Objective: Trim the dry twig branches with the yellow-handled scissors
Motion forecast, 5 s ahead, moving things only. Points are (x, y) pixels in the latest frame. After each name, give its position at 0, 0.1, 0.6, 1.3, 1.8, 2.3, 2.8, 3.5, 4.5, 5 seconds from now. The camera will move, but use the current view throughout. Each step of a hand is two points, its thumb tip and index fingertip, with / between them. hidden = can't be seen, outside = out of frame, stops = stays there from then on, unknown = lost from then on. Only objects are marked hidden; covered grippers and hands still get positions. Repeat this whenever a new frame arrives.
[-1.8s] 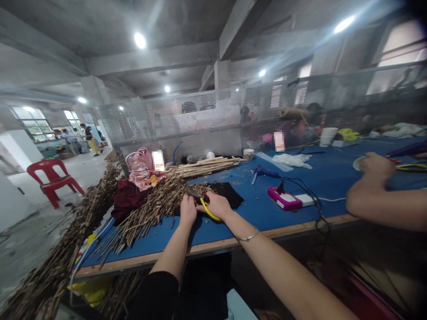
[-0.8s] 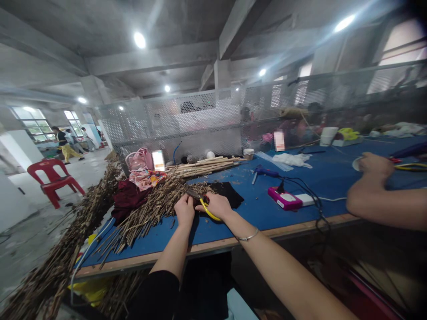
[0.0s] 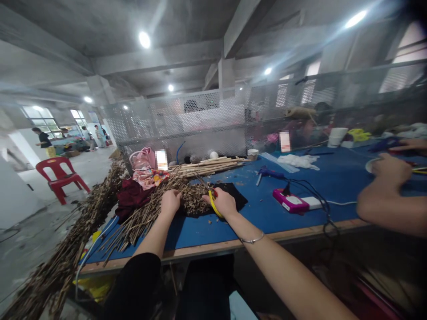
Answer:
yellow-handled scissors: (211, 196) (211, 195) (211, 196) (218, 190) (227, 187) (224, 186) (214, 193) (213, 195) stops
dry twig branch: hidden hidden (169, 187) (202, 194) (195, 190) (193, 192) (201, 195) (206, 202) stops
left hand: (181, 195)/(180, 195) (180, 197)/(178, 197) (170, 190)/(170, 191) (206, 197)/(203, 194) (197, 192)/(195, 189) (195, 193)/(194, 196) (205, 195)/(204, 194) (209, 201)/(210, 207) (207, 202)/(208, 207) (205, 201)/(206, 206)
right hand: (205, 196)/(214, 196) (206, 196)/(215, 196) (205, 196)/(214, 196) (211, 192)/(215, 193) (217, 187)/(221, 188) (214, 188)/(219, 190) (208, 196)/(214, 195) (207, 198)/(212, 194) (204, 199)/(212, 195) (206, 198)/(213, 197)

